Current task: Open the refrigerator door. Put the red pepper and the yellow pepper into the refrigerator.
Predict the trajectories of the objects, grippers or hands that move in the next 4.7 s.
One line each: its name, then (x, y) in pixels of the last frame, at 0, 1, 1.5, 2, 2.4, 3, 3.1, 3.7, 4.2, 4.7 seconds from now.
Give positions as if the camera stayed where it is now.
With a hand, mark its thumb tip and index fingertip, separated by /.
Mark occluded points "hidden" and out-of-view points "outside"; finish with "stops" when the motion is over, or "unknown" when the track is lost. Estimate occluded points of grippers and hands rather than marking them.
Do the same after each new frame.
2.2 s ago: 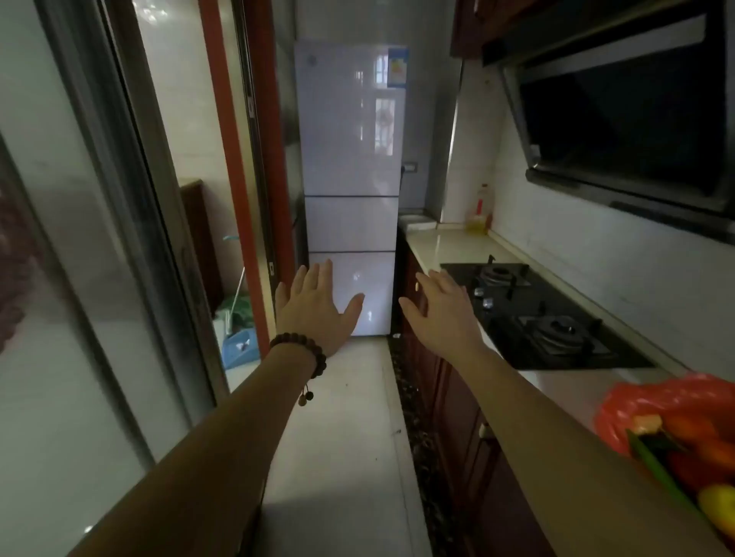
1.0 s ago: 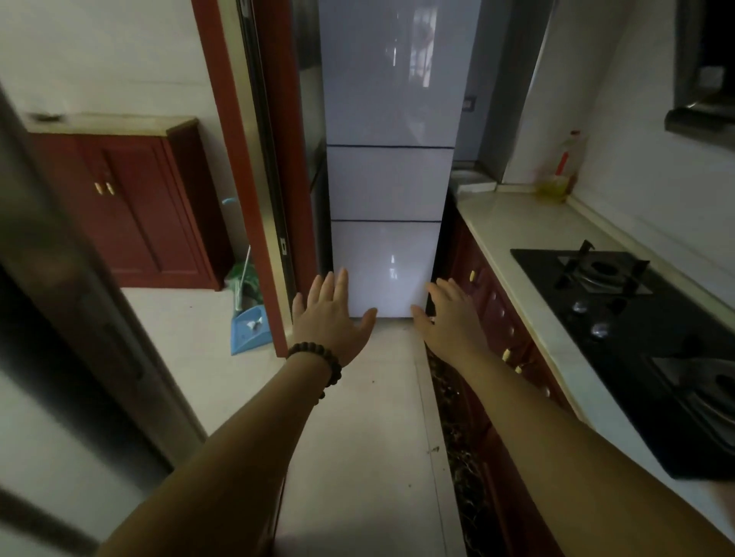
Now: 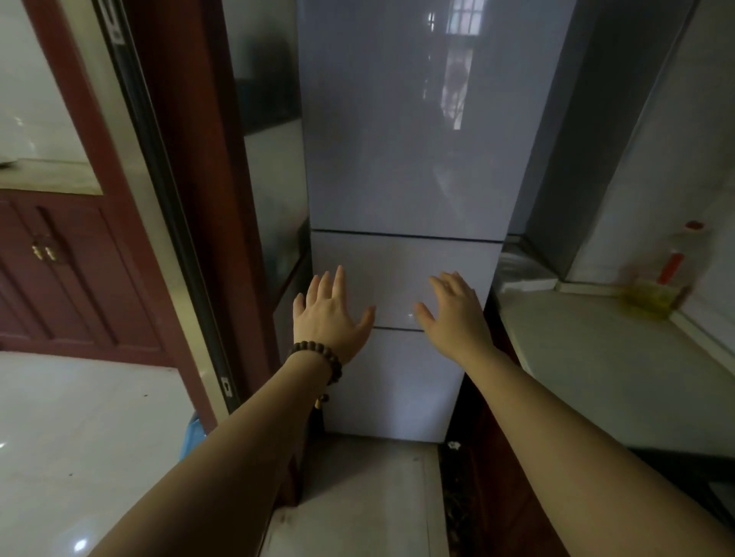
white upper refrigerator door: (419, 115) (419, 115) (416, 97) (408, 97) (456, 102) (592, 118) (596, 106) (654, 79) (633, 97) (633, 97)
left hand: (374, 300)/(340, 260) (349, 182)/(301, 166) (346, 181)/(302, 166) (344, 224)/(308, 198) (413, 274)/(391, 248) (457, 275)/(442, 226) (463, 274)/(447, 227) (503, 264)/(486, 226) (526, 274)/(509, 234) (602, 330)/(594, 274)
right hand: (418, 302)/(433, 275) (384, 219)/(397, 202) (394, 223)/(406, 205) (402, 237)/(417, 219) (416, 249)/(449, 220) (589, 272)/(687, 236) (604, 271)/(686, 238) (612, 311)/(642, 263) (617, 317)/(647, 264) (677, 375)/outside

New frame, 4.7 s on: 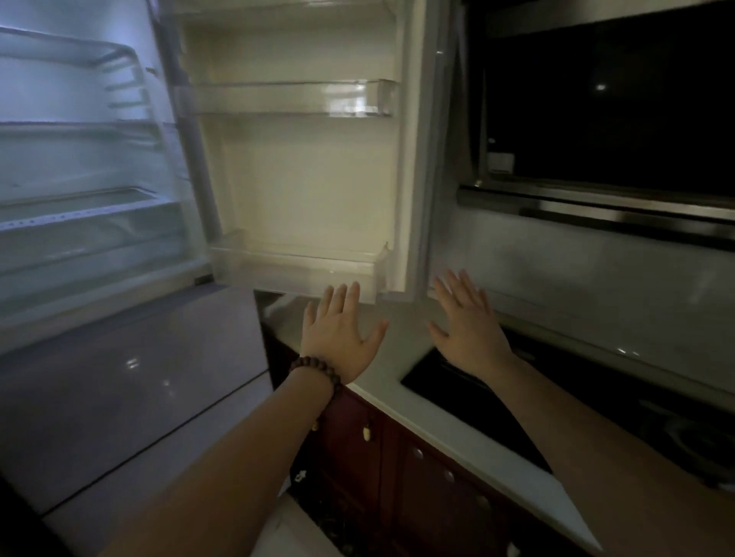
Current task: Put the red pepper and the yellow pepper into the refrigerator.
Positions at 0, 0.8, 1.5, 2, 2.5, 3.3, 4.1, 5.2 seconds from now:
red bell pepper: hidden outside outside outside outside outside outside (112, 433)
round yellow apple-like fruit: hidden outside outside outside outside outside outside (231, 379)
left hand: (384, 315)/(353, 277) outside outside outside outside outside outside (162, 422)/(64, 414)
right hand: (427, 317)/(437, 271) outside outside outside outside outside outside (220, 413)/(228, 347)

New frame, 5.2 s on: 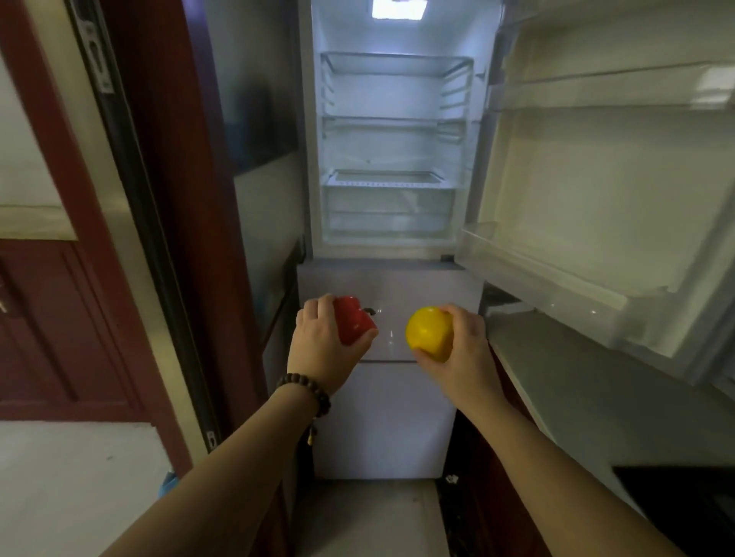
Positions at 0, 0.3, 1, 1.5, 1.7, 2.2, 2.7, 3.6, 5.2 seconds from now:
red bell pepper: (351, 320) (358, 254) (387, 163) (412, 161) (417, 161) stops
round yellow apple-like fruit: (431, 332) (425, 257) (421, 183) (428, 169) (431, 169) (428, 173) (417, 174) (408, 176) (354, 208)
left hand: (377, 331)/(337, 294) (376, 258)/(347, 233) (394, 169)/(382, 147) (413, 159)/(406, 149) (417, 156)/(409, 151) (416, 157)/(404, 152) (400, 157)/(397, 148) (352, 197)/(366, 217) (360, 210)/(345, 200)
right hand: (412, 352)/(440, 308) (408, 270)/(431, 239) (410, 190)/(425, 164) (418, 177)/(428, 152) (421, 177)/(429, 154) (419, 181)/(428, 155) (407, 181)/(418, 155) (399, 180)/(410, 159) (357, 206)/(356, 198)

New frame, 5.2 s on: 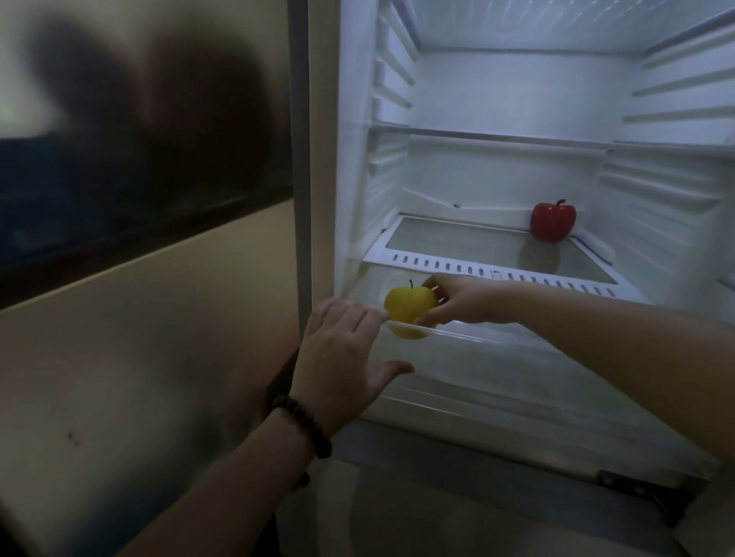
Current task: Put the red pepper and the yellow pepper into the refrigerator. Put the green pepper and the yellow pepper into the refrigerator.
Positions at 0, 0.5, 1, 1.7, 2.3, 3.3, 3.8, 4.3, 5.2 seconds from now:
round yellow apple-like fruit: (410, 310) (397, 310) (395, 304) stops
clear plastic crisper drawer: (517, 385) (490, 375) (493, 377) (490, 391) stops
left hand: (414, 364)/(385, 321) (411, 360)/(388, 314) (410, 361)/(388, 313) (404, 366)/(385, 299) outside unknown
right hand: (414, 324)/(417, 294) (401, 322)/(407, 292) (392, 326)/(413, 293) (428, 339)/(460, 308) unknown

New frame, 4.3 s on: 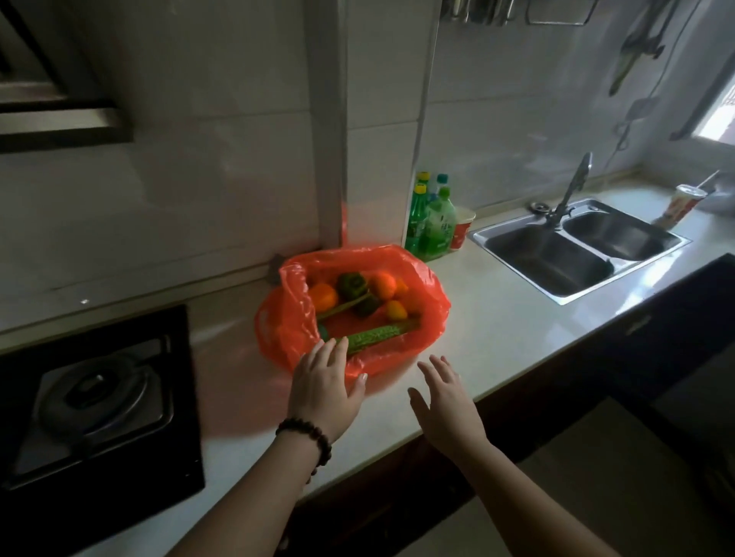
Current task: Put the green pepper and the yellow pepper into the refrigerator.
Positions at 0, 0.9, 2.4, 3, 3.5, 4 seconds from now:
dark green lime-like fruit: (367, 306) hidden (205, 387) hidden hidden hidden
small yellow lemon-like fruit: (395, 310) hidden (242, 343) hidden hidden hidden
left hand: (364, 368)/(345, 332) (379, 310)/(373, 286) (232, 374)/(178, 369) unknown
right hand: (408, 385)/(418, 351) (389, 311)/(385, 298) (262, 347)/(230, 330) unknown

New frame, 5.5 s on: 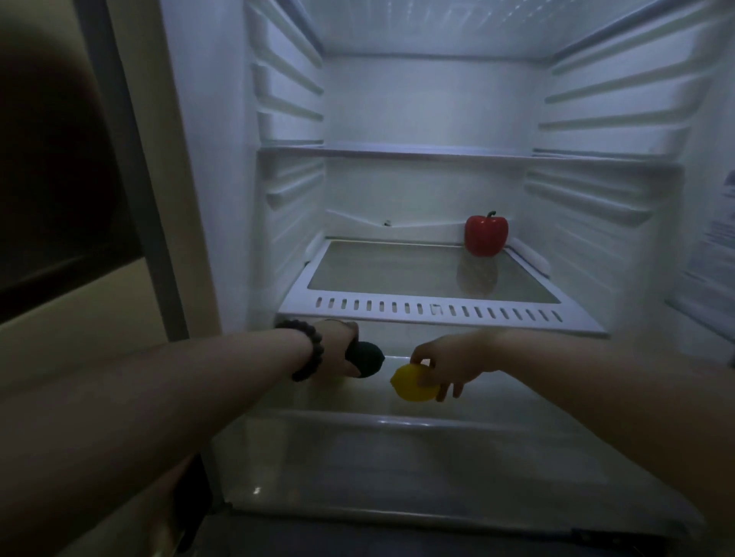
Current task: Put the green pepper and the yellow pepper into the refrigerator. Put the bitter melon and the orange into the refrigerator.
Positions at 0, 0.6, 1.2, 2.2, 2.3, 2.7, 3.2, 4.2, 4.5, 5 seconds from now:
dark green lime-like fruit: (365, 358) (379, 369) (379, 369) (379, 369) (379, 369) hidden hidden hidden hidden hidden
small yellow lemon-like fruit: (415, 382) (418, 360) (430, 364) (430, 364) (430, 364) hidden hidden hidden hidden hidden
left hand: (359, 366)/(354, 346) (371, 379)/(368, 334) (390, 382)/(375, 319) unknown
right hand: (425, 378)/(412, 359) (426, 374)/(432, 357) (424, 370)/(417, 327) unknown

